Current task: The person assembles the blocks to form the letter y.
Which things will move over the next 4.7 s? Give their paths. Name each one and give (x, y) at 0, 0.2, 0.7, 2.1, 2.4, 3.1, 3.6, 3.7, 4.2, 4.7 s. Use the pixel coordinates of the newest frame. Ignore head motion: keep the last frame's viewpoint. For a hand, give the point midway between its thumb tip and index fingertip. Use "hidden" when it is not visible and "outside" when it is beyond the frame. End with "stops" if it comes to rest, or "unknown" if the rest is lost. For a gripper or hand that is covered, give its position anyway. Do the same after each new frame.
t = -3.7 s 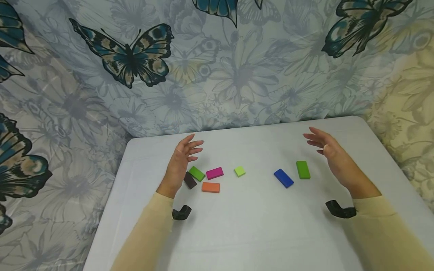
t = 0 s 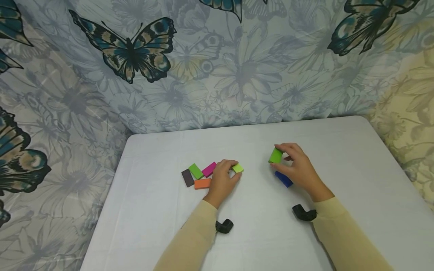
green rectangular block: (276, 156) (268, 155) (254, 156) (249, 160) stops
right hand: (280, 156) (273, 155) (258, 155) stops

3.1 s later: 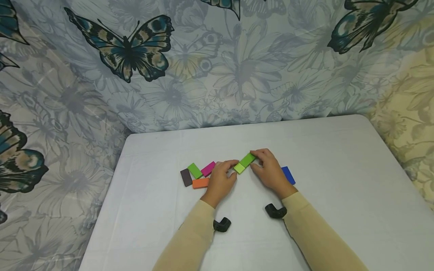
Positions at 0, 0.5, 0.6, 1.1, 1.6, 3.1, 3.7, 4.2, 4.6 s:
left hand: (243, 167) (244, 167) (244, 167) (243, 167) (246, 169) (254, 180) unknown
right hand: (257, 158) (257, 158) (257, 158) (257, 158) (257, 155) (294, 148) (296, 162) (293, 167) (291, 172)

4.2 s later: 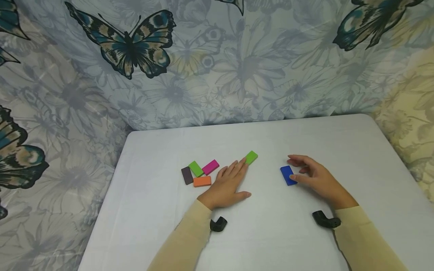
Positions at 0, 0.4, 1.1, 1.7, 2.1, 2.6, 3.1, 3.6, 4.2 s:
blue rectangular block: (288, 175) (288, 175) (288, 174) (290, 172) (291, 171) (292, 168) (294, 164) (295, 160) (289, 151)
right hand: (296, 166) (293, 172) (292, 175) (293, 173) (294, 171) (296, 168) (298, 164) (299, 160) (294, 151)

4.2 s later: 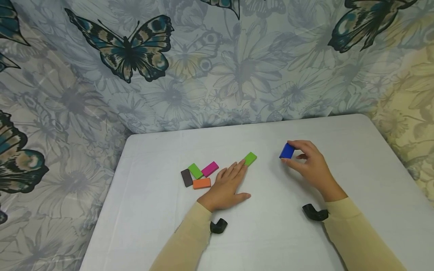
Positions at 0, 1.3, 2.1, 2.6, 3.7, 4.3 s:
blue rectangular block: (288, 151) (268, 142) (261, 146) (260, 147) stops
right hand: (292, 152) (273, 142) (266, 144) (270, 144) (269, 148) (269, 148)

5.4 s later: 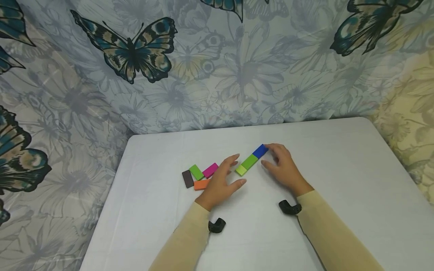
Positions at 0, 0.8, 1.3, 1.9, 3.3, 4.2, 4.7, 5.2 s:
magenta rectangular block: (211, 170) (211, 170) (211, 170) (211, 170) (214, 165) (211, 160) (212, 158) (216, 157)
left hand: (248, 167) (219, 153) (205, 151) (218, 164) (220, 166) (216, 160) (217, 158) (221, 157)
right hand: (270, 154) (259, 168) (255, 175) (252, 180) stops

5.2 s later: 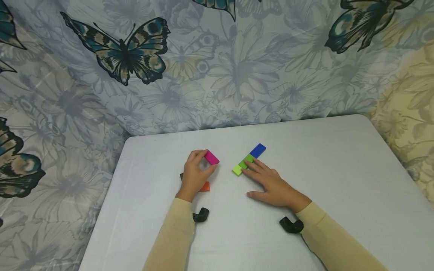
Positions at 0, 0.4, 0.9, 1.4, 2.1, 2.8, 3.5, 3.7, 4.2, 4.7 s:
magenta rectangular block: (212, 157) (215, 155) (220, 153) (224, 153) (229, 156) (232, 158) stops
left hand: (218, 158) (221, 155) (226, 152) (231, 153) (234, 156) (237, 158) (237, 159) (237, 158) (235, 156) (229, 147)

